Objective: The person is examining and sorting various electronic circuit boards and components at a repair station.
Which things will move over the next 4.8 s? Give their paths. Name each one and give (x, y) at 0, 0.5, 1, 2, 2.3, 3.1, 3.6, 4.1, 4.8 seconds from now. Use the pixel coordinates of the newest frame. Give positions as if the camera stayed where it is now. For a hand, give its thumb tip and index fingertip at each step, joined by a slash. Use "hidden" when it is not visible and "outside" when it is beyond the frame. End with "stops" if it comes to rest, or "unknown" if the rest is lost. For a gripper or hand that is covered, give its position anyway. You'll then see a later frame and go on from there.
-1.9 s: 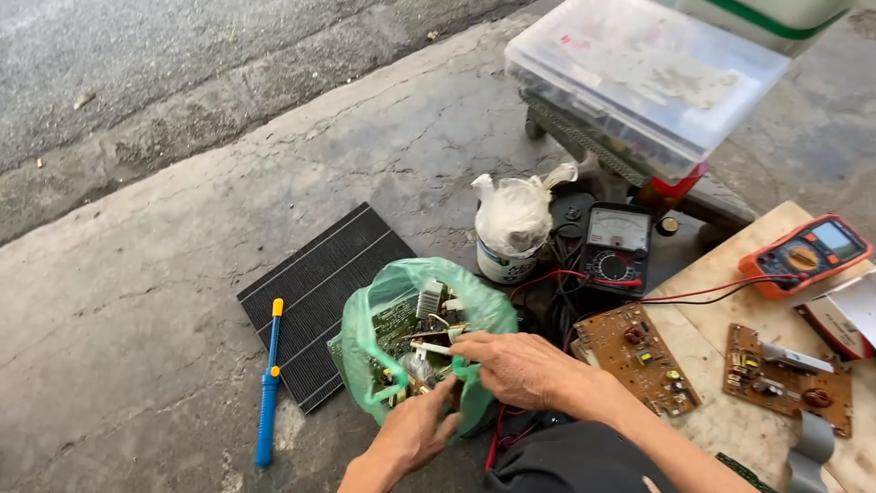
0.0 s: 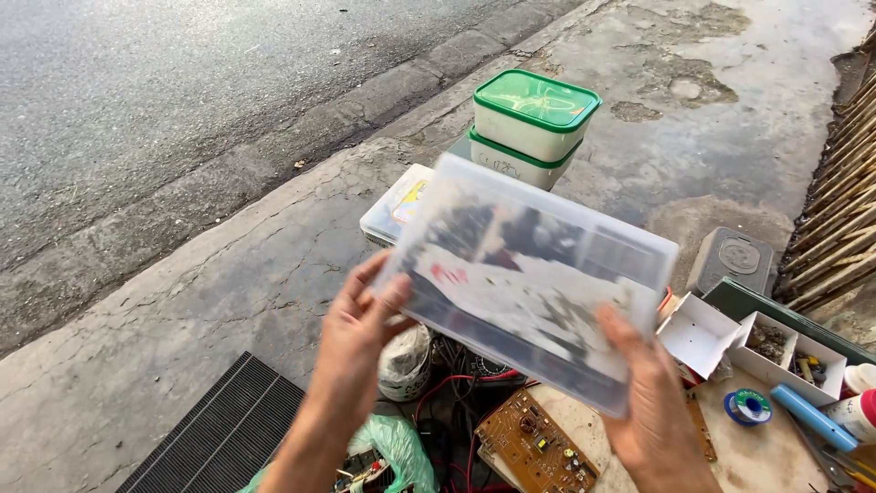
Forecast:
clear plastic compartment box with torn label: (527, 281) (543, 372) (556, 444) (435, 418) (431, 418) (426, 241) (453, 208) stops
green plastic lid: (537, 100) (537, 100) (537, 100) (537, 100) (537, 100) (537, 100) (537, 100) (533, 100) (758, 315)
white plastic tub of electronic parts: (528, 131) (528, 131) (528, 131) (528, 131) (528, 131) (528, 131) (528, 131) (525, 135) (749, 329)
left hand: (402, 285)/(398, 258) (476, 393)/(487, 374) (443, 430)/(450, 416) (343, 446)/(340, 424) (337, 448)/(333, 420) (338, 230)/(340, 231) (400, 116)/(377, 116) (484, 93)/(477, 100) (789, 228)/(788, 239)

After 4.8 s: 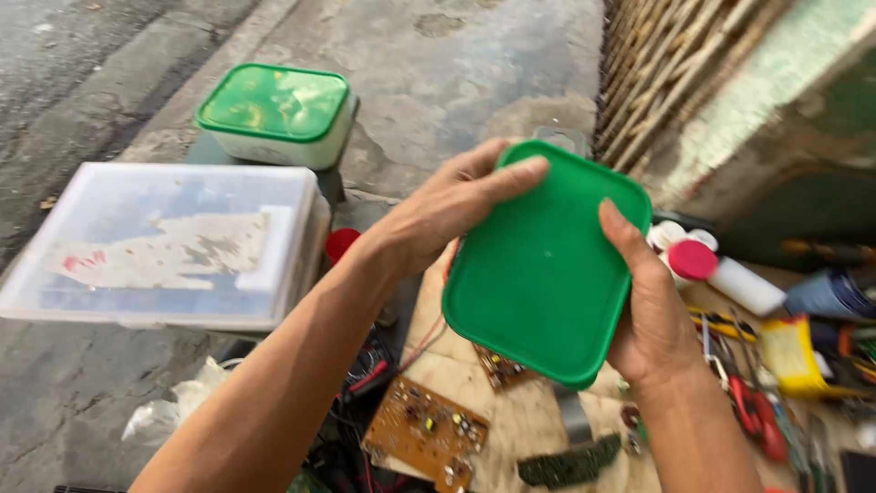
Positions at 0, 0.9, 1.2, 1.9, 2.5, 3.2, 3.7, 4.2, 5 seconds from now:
green plastic lid: (547, 260) (576, 392) (577, 388) (587, 381) (595, 389) (605, 395) (600, 363) (656, 388) (747, 389)
white plastic tub of electronic parts: (545, 277) (571, 399) (570, 399) (573, 395) (582, 400) (583, 418) (574, 414) (580, 411) (583, 412)
left hand: (542, 166)/(552, 171) (530, 428)/(512, 396) (513, 423)/(519, 405) (549, 445)/(506, 375) (580, 452)/(520, 343) (600, 467)/(536, 351) (591, 457)/(522, 368) (530, 429)/(511, 378) (520, 410)/(517, 392)
right hand: (603, 208)/(548, 202) (606, 428)/(614, 419) (523, 454)/(522, 380) (535, 427)/(548, 375) (551, 442)/(556, 392) (573, 423)/(578, 393) (598, 386)/(588, 366) (680, 368)/(668, 350) (702, 379)/(685, 339)

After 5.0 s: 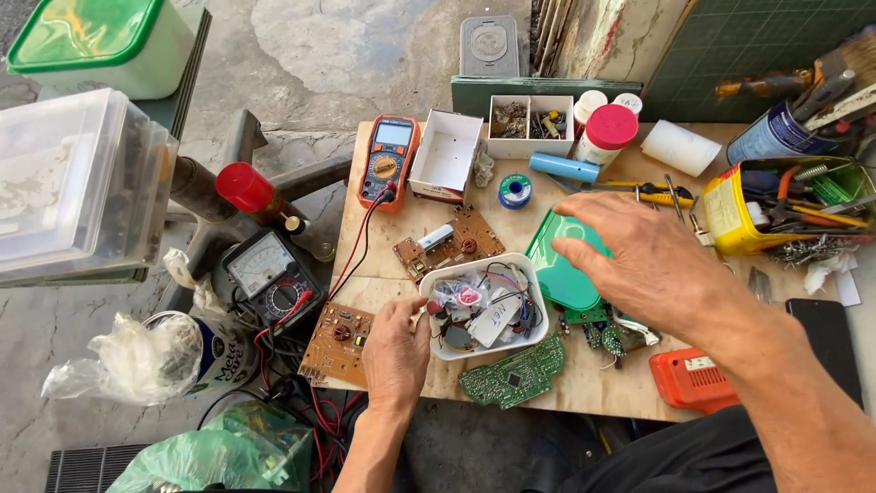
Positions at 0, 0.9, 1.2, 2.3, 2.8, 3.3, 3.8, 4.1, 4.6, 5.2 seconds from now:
small clear bag with red and white parts: (463, 296) (448, 283) (475, 266) (504, 275) (504, 276) (505, 276) (521, 267) (529, 261) (538, 259) (546, 254)
flat grey module with wires and handwritten label: (494, 318) (494, 318) (494, 318) (494, 318) (494, 318) (494, 318) (499, 311) (499, 308) (508, 329) (516, 319)
left hand: (427, 316)/(424, 300) (445, 292)/(435, 279) (485, 275)/(475, 254) (438, 321)/(446, 317) (447, 349)/(446, 338) (455, 348)/(445, 352) (491, 344)/(471, 328) (511, 326)/(469, 292) (499, 341)/(492, 326) (504, 354)/(502, 336)
right hand: (559, 246)/(553, 209) (544, 261)/(531, 245) (493, 289)/(462, 240) (513, 282)/(519, 277) (515, 287)/(522, 280) (518, 286)/(525, 280) (531, 275)/(540, 271) (539, 267)/(549, 268) (547, 268)/(559, 263) (553, 265)/(567, 264)

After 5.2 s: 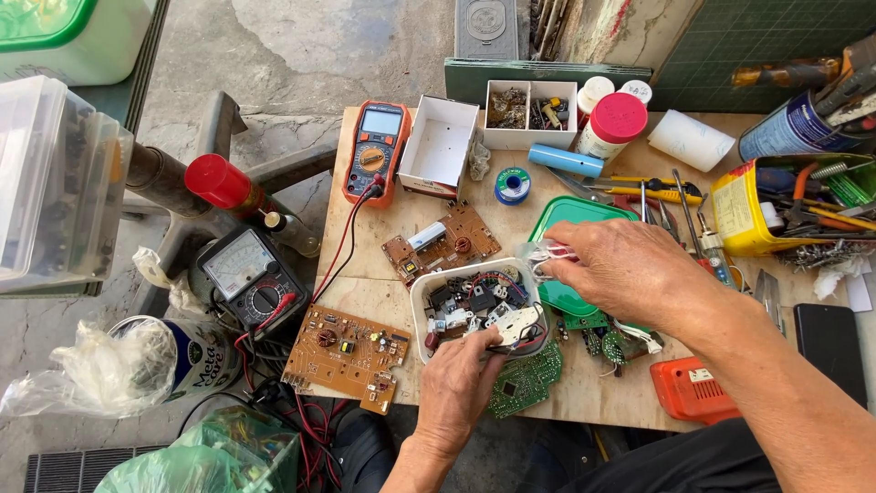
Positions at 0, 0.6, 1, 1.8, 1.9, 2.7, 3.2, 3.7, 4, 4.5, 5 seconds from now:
small clear bag with red and white parts: (546, 255) (523, 242) (520, 243) (506, 249) (507, 247) (499, 248) (480, 253) (472, 296) (453, 289) hidden hidden
flat grey module with wires and handwritten label: (513, 327) (500, 305) (492, 309) (490, 335) (490, 335) (490, 335) (490, 335) (489, 318) (490, 320) (485, 315) (491, 320)
left hand: (499, 357)/(497, 339) (487, 316)/(482, 293) (484, 304)/(477, 291) (436, 305)/(457, 318) (440, 305)/(455, 321) (459, 315)/(469, 313) (442, 284)/(453, 268) (452, 301)/(448, 289) (433, 294)/(431, 288) (487, 318)/(457, 278) (485, 321)/(465, 287)
right hand: (553, 267)/(568, 265) (522, 248)/(523, 249) (520, 253)/(521, 256) (516, 259)/(532, 258) (516, 258)/(531, 258) (505, 258)/(495, 249) (481, 248)/(483, 253) (521, 276)/(500, 271) (501, 290)/(500, 296) (493, 275)/(486, 283) (534, 286)/(536, 299)

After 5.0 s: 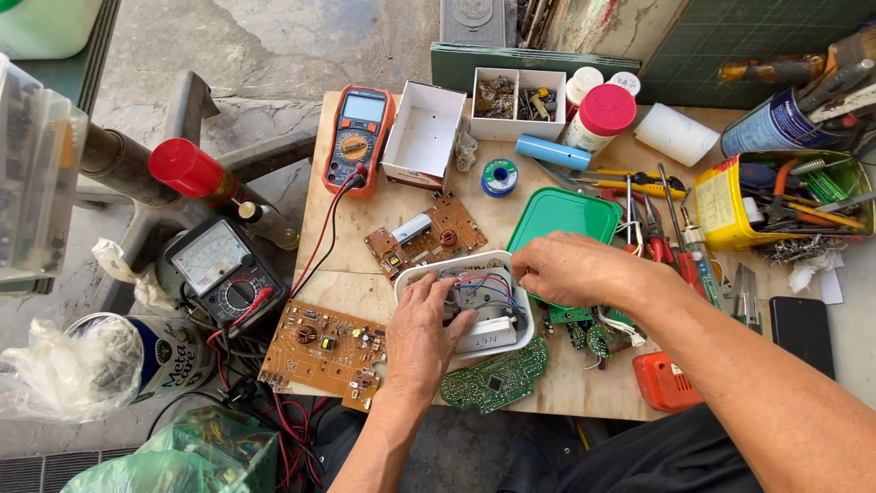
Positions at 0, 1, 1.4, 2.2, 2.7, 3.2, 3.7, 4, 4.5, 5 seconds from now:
small red capacitor: hidden hidden hidden (418, 324) (433, 339) (445, 340) (434, 344) (444, 341) stops
left hand: (474, 315)/(454, 281) (464, 282)/(466, 281) (370, 325)/(369, 308) (393, 345)/(389, 319) (430, 352)/(429, 322) (440, 358)/(437, 321) (437, 363)/(423, 326) (453, 367)/(428, 331) (443, 362)/(429, 335) (446, 358)/(432, 332)
right hand: (526, 280)/(526, 292) (514, 309)/(498, 302) (448, 319)/(445, 320) (423, 318)/(429, 332) (442, 328)/(444, 344) (454, 324)/(448, 336) (442, 342)/(438, 330) (463, 334)/(441, 328) stops

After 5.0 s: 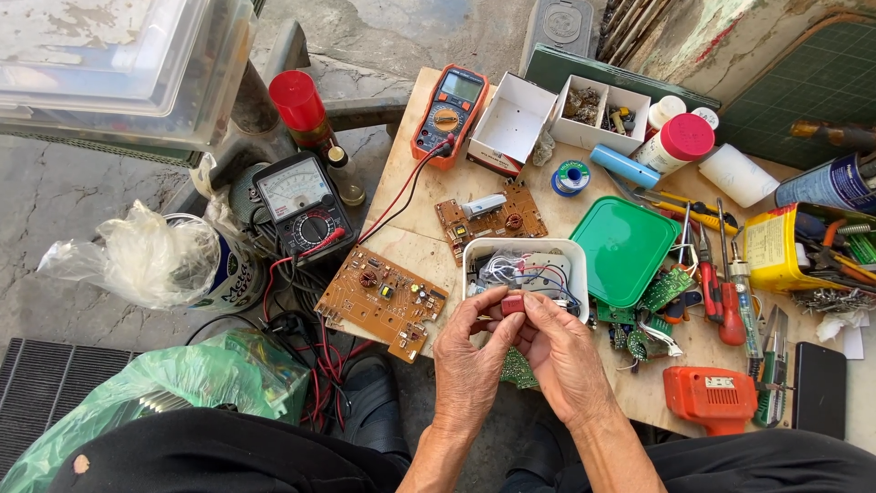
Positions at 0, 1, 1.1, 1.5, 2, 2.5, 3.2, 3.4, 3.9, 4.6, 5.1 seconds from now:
left hand: (518, 316)/(507, 292) (517, 316)/(508, 293) (518, 317)/(508, 293) (517, 316)/(509, 293) (516, 318)/(509, 292) (517, 317)/(509, 292) (516, 317)/(508, 293) (516, 317)/(508, 292) (514, 318)/(509, 290) (521, 331)/(517, 294) (470, 313)/(466, 299)
right hand: (529, 299)/(509, 295) (526, 301)/(508, 295) (525, 301)/(507, 295) (526, 302)/(508, 296) (525, 302)/(508, 297) (525, 301)/(509, 296) (524, 302)/(509, 298) (525, 301)/(509, 297) (526, 302)/(512, 296) (525, 300)/(517, 297) (507, 278)/(484, 257)

